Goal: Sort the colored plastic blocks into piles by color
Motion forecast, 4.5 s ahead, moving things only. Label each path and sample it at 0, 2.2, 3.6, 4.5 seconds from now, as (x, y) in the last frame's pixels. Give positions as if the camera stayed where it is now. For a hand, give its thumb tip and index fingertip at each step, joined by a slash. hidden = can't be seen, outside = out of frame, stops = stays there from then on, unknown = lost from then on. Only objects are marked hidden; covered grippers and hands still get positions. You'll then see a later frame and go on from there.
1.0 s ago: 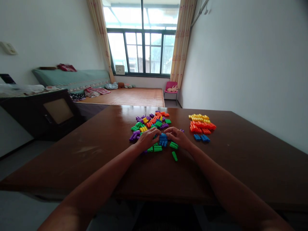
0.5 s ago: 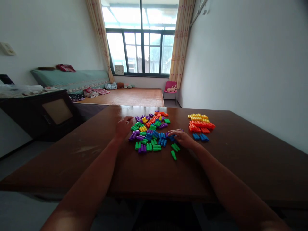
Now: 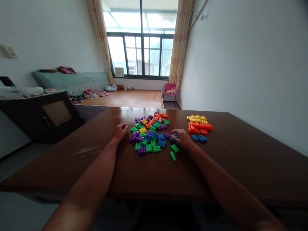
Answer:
blue block: hidden (179, 142) (177, 132) hidden
left hand: (128, 127)/(128, 127) (130, 128)/(130, 129) (133, 127)/(133, 127) (134, 128)/(134, 129)

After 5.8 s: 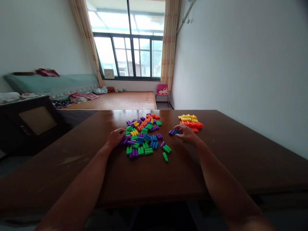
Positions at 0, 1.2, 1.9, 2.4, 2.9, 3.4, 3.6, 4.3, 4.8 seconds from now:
blue block: (177, 132) (196, 138) (196, 138) hidden hidden hidden hidden hidden hidden
blue block: (154, 145) (153, 146) (159, 145) (172, 127) (200, 137) stops
blue block: (154, 138) (154, 138) (154, 138) (154, 138) (154, 138) (154, 138) (155, 139) (184, 142) (187, 143)
right hand: (178, 135)/(176, 130) (156, 147)/(150, 143) (159, 150)/(155, 143) (175, 128)/(175, 125) (203, 135)/(204, 137) (167, 133)/(163, 129) (157, 142)/(153, 137) (187, 144)/(184, 141) (180, 143)/(179, 141)

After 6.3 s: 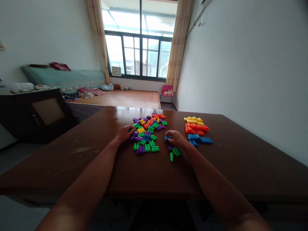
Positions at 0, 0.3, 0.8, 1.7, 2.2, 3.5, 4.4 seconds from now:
blue block: (167, 137) (167, 138) (201, 142) hidden hidden hidden hidden
blue block: (147, 137) (147, 137) (147, 137) (147, 137) (158, 131) (201, 147) (201, 147)
left hand: (134, 130)/(135, 130) (134, 130)/(135, 130) (135, 130)/(135, 130) (135, 131)/(136, 131) (135, 130)/(136, 131) (137, 130)/(138, 131) (157, 153)/(161, 145)
right hand: (169, 140)/(165, 137) (169, 141)/(166, 138) (199, 145)/(196, 140) (160, 142)/(157, 141) (160, 135)/(161, 132) (166, 152)/(165, 143) (176, 145)/(172, 141)

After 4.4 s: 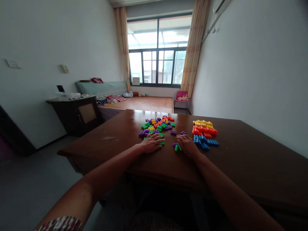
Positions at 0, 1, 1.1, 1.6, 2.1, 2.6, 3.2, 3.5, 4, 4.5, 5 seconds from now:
blue block: hidden hidden hidden hidden (170, 131) (172, 129) (193, 133) (216, 149) (214, 148) (211, 148) (211, 148)
yellow block: hidden hidden hidden hidden (175, 133) (178, 134) (178, 134) (178, 134) (178, 134) (180, 135) (181, 136)
left hand: (161, 146)/(166, 141) (164, 122)/(164, 124) (163, 120)/(163, 121) (168, 126)/(168, 122) (171, 133)/(173, 131) (172, 129)/(171, 128) (176, 130)/(176, 131) (165, 119)/(166, 120) (143, 117)/(143, 117) (140, 123)/(139, 123) (141, 124)/(140, 123)
right hand: (179, 141)/(176, 138) (173, 145)/(171, 140) (173, 144)/(171, 140) (175, 142)/(172, 139) (177, 136)/(177, 130) (178, 136)/(178, 130) (194, 137)/(194, 131) (216, 151)/(215, 147) (198, 137)/(197, 136) (177, 137)/(175, 137) (184, 138)/(181, 138)

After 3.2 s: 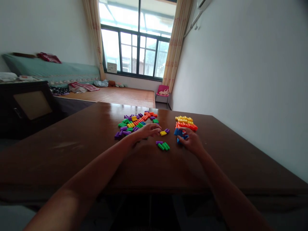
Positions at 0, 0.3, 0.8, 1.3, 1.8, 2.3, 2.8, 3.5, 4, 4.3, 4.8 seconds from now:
blue block: (179, 132) (198, 146) (196, 146) stops
yellow block: (163, 133) (163, 133) (163, 133) (165, 134) (166, 135) (175, 118) stops
wide yellow block: (130, 125) (130, 125) (130, 125) (130, 125) (130, 125) (130, 125) (130, 125) (130, 125) (129, 122) (148, 118) (187, 118)
left hand: (161, 131)/(161, 130) (149, 118)/(149, 119) (121, 114)/(120, 114) (116, 121)/(115, 121) (117, 123)/(117, 122) (117, 123)/(117, 123) (117, 123)/(117, 123) (115, 124)/(117, 124) (124, 121)/(125, 120) (122, 122)/(122, 121) (122, 122)/(121, 121)
right hand: (179, 137)/(179, 131) (198, 148)/(197, 144) (183, 136)/(182, 135) (161, 136)/(158, 136) (168, 138)/(165, 137) (175, 119)/(175, 116) (176, 120)/(173, 120) (128, 130)/(128, 123) (132, 126)/(125, 119) (150, 121)/(145, 114) (189, 118)/(183, 116)

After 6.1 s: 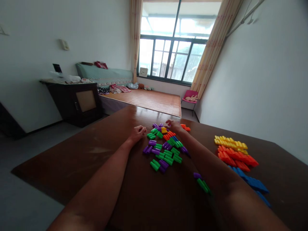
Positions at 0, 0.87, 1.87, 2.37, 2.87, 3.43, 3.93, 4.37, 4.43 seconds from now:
yellow block: (164, 130) (176, 133) hidden hidden hidden hidden hidden hidden hidden
green block: (210, 186) (210, 186) (210, 186) (210, 186) (210, 186) (210, 186) (210, 186) (192, 171) (191, 169)
pile of mixed colored blocks: (167, 145) (167, 145) (167, 145) (167, 145) (168, 147) (163, 154) (169, 153) (173, 156) (172, 154)
left hand: (147, 127)/(146, 132) (158, 135)/(157, 134) (151, 134)/(152, 134) (153, 132)/(153, 134) (150, 129)/(152, 129) (150, 128)/(150, 126) (156, 134)/(157, 137) (156, 135)/(154, 139) (153, 134)/(152, 137)
right hand: (163, 127)/(164, 124) (174, 137)/(175, 135) (199, 149)/(207, 151) (181, 121)/(180, 123) (171, 129)/(170, 129) (147, 129)/(148, 128) (200, 171)/(200, 165) (192, 156)/(191, 154) (190, 157)/(190, 156)

